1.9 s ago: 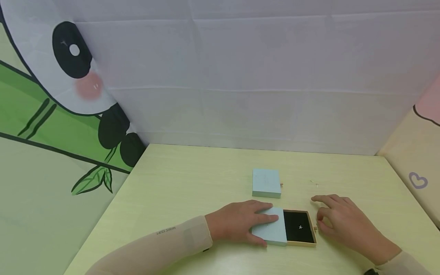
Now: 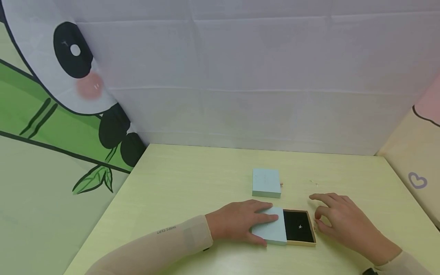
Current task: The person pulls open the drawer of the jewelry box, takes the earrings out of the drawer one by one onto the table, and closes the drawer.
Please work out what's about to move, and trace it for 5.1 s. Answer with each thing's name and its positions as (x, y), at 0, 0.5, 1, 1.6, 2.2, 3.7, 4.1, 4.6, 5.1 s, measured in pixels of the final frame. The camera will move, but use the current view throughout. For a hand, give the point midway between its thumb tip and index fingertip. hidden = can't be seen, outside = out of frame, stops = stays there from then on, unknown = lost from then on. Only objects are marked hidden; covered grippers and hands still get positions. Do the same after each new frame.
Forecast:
right hand: (311, 223) (310, 222) (309, 221) (307, 221) (306, 221) (301, 221) (300, 221) (297, 222) (296, 222)

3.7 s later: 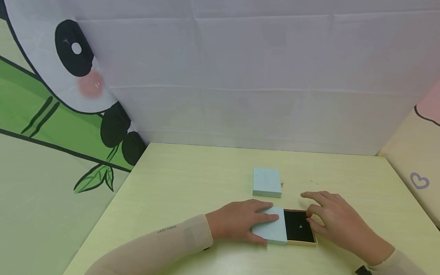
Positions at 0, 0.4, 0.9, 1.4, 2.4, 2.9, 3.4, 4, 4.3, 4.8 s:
right hand: (302, 220) (301, 220) (298, 221) (297, 221) (296, 221) (295, 222) (295, 222) stops

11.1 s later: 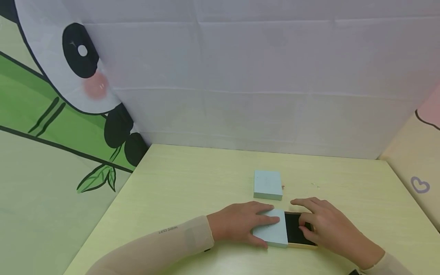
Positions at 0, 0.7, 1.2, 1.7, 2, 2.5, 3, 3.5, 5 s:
right hand: (296, 228) (297, 223) (297, 223) (297, 222) (297, 222) (298, 222) stops

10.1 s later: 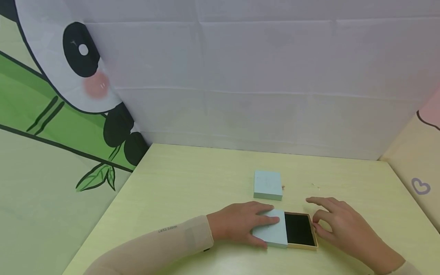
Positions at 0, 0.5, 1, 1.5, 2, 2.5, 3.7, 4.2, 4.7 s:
small silver star earring: (313, 223) (315, 223) (316, 223) (317, 224) (318, 224) (319, 225) (323, 220) stops
right hand: (308, 227) (311, 228) (313, 228) (314, 228) (315, 228) (317, 228) (319, 224) stops

